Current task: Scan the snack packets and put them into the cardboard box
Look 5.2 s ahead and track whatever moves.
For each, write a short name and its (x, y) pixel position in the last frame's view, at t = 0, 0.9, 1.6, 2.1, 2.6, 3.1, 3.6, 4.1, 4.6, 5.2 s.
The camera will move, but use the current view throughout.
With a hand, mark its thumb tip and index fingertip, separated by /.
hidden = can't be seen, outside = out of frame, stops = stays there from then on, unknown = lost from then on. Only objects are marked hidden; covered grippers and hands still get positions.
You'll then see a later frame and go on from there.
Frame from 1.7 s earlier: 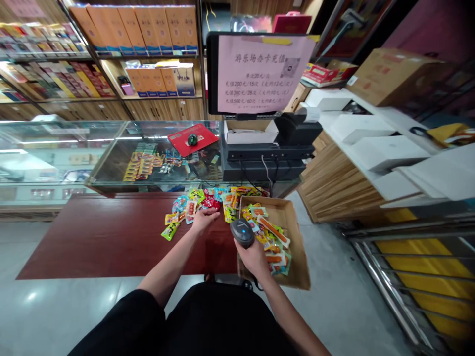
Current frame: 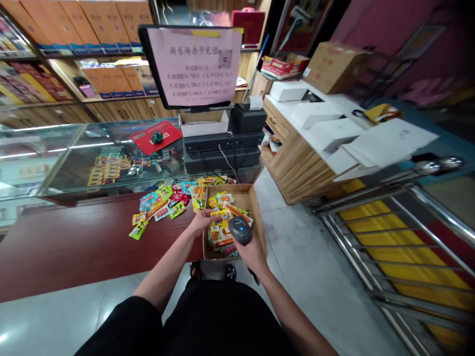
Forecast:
handheld barcode scanner: (240, 230) (219, 225) (188, 211) (192, 212) (230, 226) (256, 236) (222, 227) (179, 216) (179, 215) (208, 228)
lime green snack packet: (177, 210) (177, 210) (179, 207) (179, 211) (215, 208) (242, 214) hidden hidden hidden hidden
blue snack packet: (162, 213) (162, 213) (162, 213) (162, 213) (162, 213) (162, 213) (162, 213) (162, 213) (164, 219) (190, 218)
left hand: (223, 217)/(220, 215) (201, 212)/(200, 212) (178, 209)/(178, 204) (182, 209)/(180, 208) (215, 206)/(211, 206) (240, 214)/(236, 213) (203, 212)/(200, 212) (161, 217)/(162, 210) (161, 219)/(165, 217) (187, 209)/(195, 215)
right hand: (234, 237)/(238, 232) (214, 231)/(218, 226) (182, 217)/(188, 214) (187, 217)/(192, 214) (225, 233)/(229, 228) (251, 244)/(253, 239) (217, 233)/(221, 227) (173, 222)/(180, 215) (173, 220)/(180, 215) (203, 236)/(208, 228)

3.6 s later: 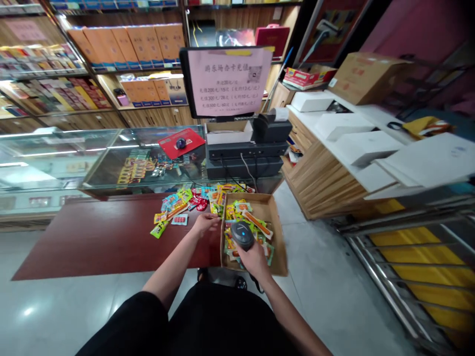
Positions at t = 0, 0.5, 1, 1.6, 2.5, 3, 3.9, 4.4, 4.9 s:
handheld barcode scanner: (242, 235) (199, 220) (199, 218) (227, 235) (270, 255) (245, 241) (189, 213) (198, 212) (234, 236)
blue snack packet: (180, 220) (180, 220) (182, 221) (209, 222) (247, 234) (240, 236) (229, 240) (229, 240) hidden
blue snack packet: (169, 203) (169, 203) (169, 203) (169, 203) (169, 203) (169, 203) (168, 199) (180, 205) (210, 216)
left hand: (222, 218)/(218, 217) (179, 219)/(180, 212) (179, 221)/(183, 219) (207, 214)/(213, 220) (252, 238)/(247, 235) (228, 225)/(226, 223) (169, 199)/(163, 197) (181, 204)/(177, 204) (215, 215)/(213, 217)
right hand: (237, 241)/(240, 236) (194, 225)/(200, 219) (194, 223)/(200, 219) (223, 242)/(227, 235) (266, 264)/(267, 257) (240, 249)/(243, 242) (184, 218)/(189, 214) (193, 217)/(198, 212) (230, 243)/(233, 238)

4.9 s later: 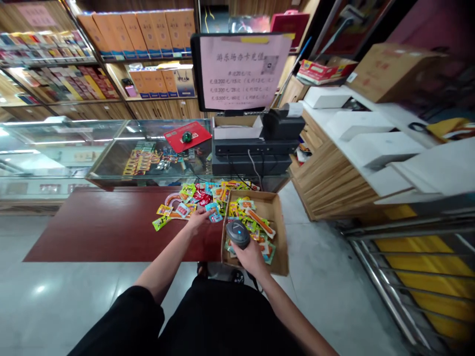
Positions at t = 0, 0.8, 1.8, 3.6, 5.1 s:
handheld barcode scanner: (237, 233) (277, 255) (198, 217) (290, 257) (196, 218)
blue snack packet: (214, 212) (253, 228) hidden hidden hidden
blue snack packet: (183, 210) (183, 210) (178, 206) (259, 231) (255, 241)
left hand: (219, 211)/(217, 213) (260, 234)/(251, 227) (185, 210)/(182, 208) (270, 238)/(267, 234) unknown
right hand: (233, 241)/(236, 235) (272, 263)/(274, 254) (193, 223)/(198, 217) (285, 265)/(285, 257) (191, 223)/(197, 217)

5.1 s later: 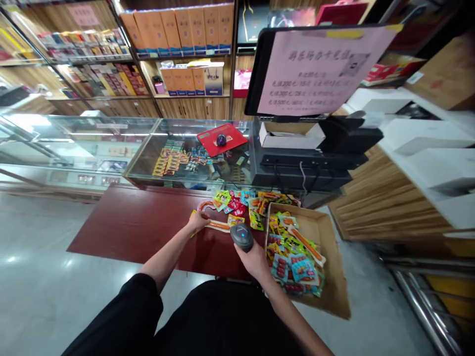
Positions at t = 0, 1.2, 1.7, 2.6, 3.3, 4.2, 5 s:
handheld barcode scanner: (241, 236) (309, 266) (376, 305) (293, 253) (252, 224) (287, 242) (359, 291)
yellow and orange snack packet: (236, 221) (236, 221) (236, 221) (236, 221) (236, 221) (253, 208) (275, 220)
right hand: (237, 243)/(241, 235) (302, 273)/(303, 267) (370, 314)/(364, 301) (288, 260)/(289, 255) (246, 229)/(250, 226) (281, 247)/(283, 244) (353, 300)/(349, 288)

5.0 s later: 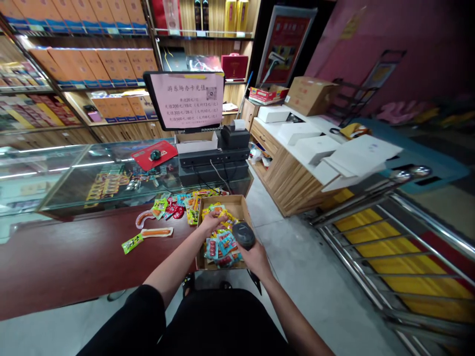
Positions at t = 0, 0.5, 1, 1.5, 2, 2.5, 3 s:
handheld barcode scanner: (243, 235) (205, 227) (171, 223) (171, 220) (189, 219) (233, 229) (238, 233)
yellow and orange snack packet: (206, 210) (218, 213) stops
long sausage snack packet: (157, 232) (157, 232) (157, 232) (159, 230) (169, 220) (209, 225) (217, 230)
right hand: (238, 242)/(241, 237) (200, 234)/(205, 231) (166, 228)/(172, 224) (166, 224)/(172, 222) (184, 224)/(190, 223) (227, 235)/(231, 232) (233, 239)/(236, 236)

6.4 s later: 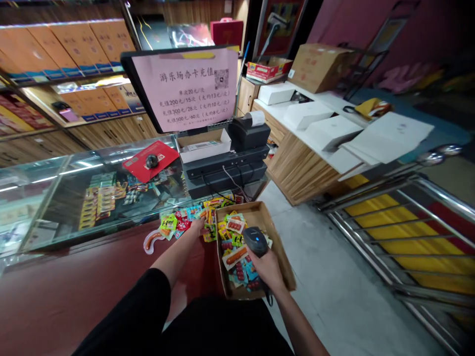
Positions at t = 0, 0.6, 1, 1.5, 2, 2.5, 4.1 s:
handheld barcode scanner: (255, 241) (256, 245) (263, 252) (275, 261) (289, 264) (285, 259) (257, 247)
small orange snack packet: (202, 216) (204, 214) (204, 216) (218, 215) (243, 222) (235, 222) (235, 222)
left hand: (210, 214)/(208, 220) (209, 216)/(210, 218) (204, 216)/(206, 216) (224, 230)/(221, 227) (255, 242)/(250, 237) (247, 238)/(244, 234) unknown
right hand: (249, 247)/(251, 246) (250, 250)/(252, 248) (258, 261)/(260, 258) (269, 274)/(269, 264) (286, 278)/(283, 267) (280, 271)/(279, 264) (252, 257)/(255, 253)

